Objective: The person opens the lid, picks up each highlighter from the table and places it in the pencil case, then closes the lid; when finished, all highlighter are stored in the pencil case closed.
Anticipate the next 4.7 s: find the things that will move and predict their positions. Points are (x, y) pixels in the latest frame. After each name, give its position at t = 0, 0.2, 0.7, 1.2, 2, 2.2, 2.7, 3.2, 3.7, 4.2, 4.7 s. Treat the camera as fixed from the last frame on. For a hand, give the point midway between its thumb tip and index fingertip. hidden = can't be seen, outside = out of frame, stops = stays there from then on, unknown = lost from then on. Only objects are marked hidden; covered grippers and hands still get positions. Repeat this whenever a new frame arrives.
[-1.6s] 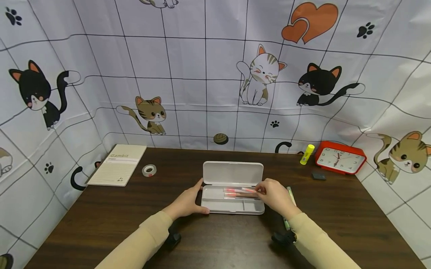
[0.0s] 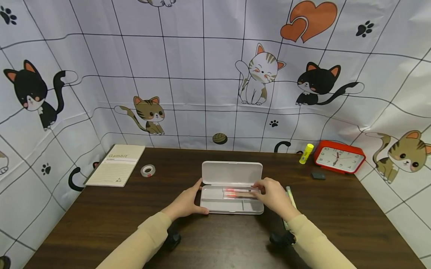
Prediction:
yellow highlighter: (293, 202) (293, 202) (293, 202) (294, 205) (298, 202) (299, 202) (295, 199) (280, 198) (264, 198) (247, 199) (233, 201)
right hand: (251, 190) (260, 193) (278, 195) (290, 202) (297, 205) (298, 205) (294, 203) (281, 200) (265, 199) (249, 201) (234, 202)

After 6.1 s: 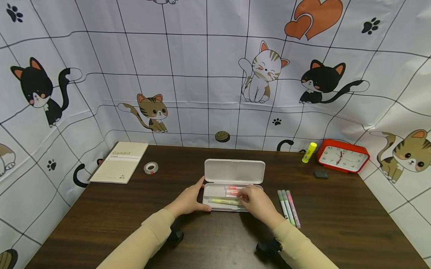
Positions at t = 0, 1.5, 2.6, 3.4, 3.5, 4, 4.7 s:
pink highlighter: (294, 208) (294, 210) (299, 207) (295, 201) (293, 200) (280, 197) (251, 196)
right hand: (236, 199) (290, 203) (295, 208) (293, 202) (290, 202) (279, 199) (251, 197)

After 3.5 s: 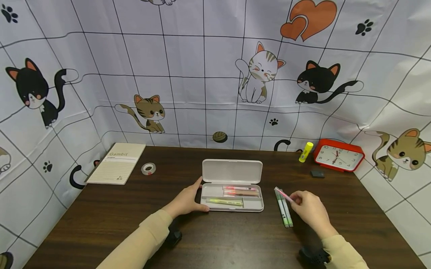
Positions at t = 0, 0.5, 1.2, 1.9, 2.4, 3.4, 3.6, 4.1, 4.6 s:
pink highlighter: (290, 199) (277, 196) (249, 196) (226, 201) (222, 205) stops
right hand: (288, 201) (276, 198) (248, 197) (226, 202) (221, 201) (244, 197) (252, 196) (270, 197) (280, 202)

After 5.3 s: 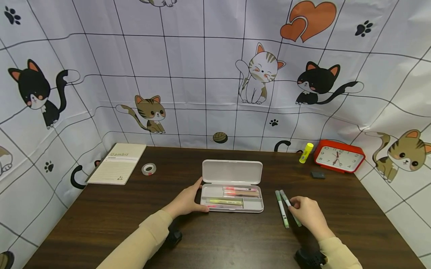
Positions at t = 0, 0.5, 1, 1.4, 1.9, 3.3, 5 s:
green and white highlighter: (290, 207) (292, 206) (289, 200) (280, 198) (264, 197) (224, 201) (226, 204)
right hand: (287, 204) (291, 206) (287, 200) (277, 198) (262, 198) (222, 200) (250, 197)

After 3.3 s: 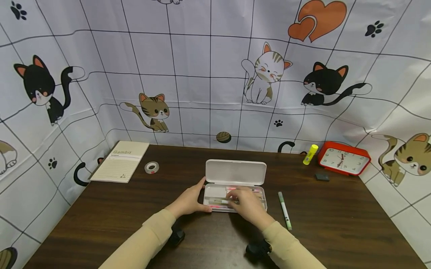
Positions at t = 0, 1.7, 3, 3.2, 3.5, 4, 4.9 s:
green and white highlighter: (285, 211) hidden (286, 211) (288, 210) (289, 209) (288, 206) (265, 199)
right hand: (225, 200) (254, 198) (281, 206) (283, 207) (286, 209) (286, 207) (264, 200)

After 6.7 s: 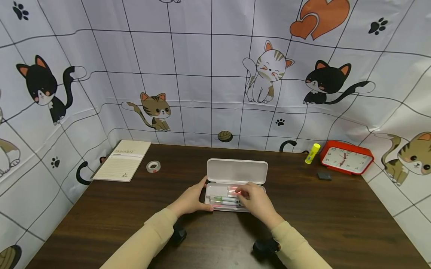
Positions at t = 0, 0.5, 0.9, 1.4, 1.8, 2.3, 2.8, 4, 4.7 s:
white hinged pencil case: (236, 185) (236, 185) (236, 185) (236, 185) (236, 185) (237, 185) (237, 186) (236, 195) (237, 196)
right hand: (234, 194) (249, 193) (260, 189) (264, 185) (263, 184) (261, 184) (264, 179) (262, 191) (261, 195)

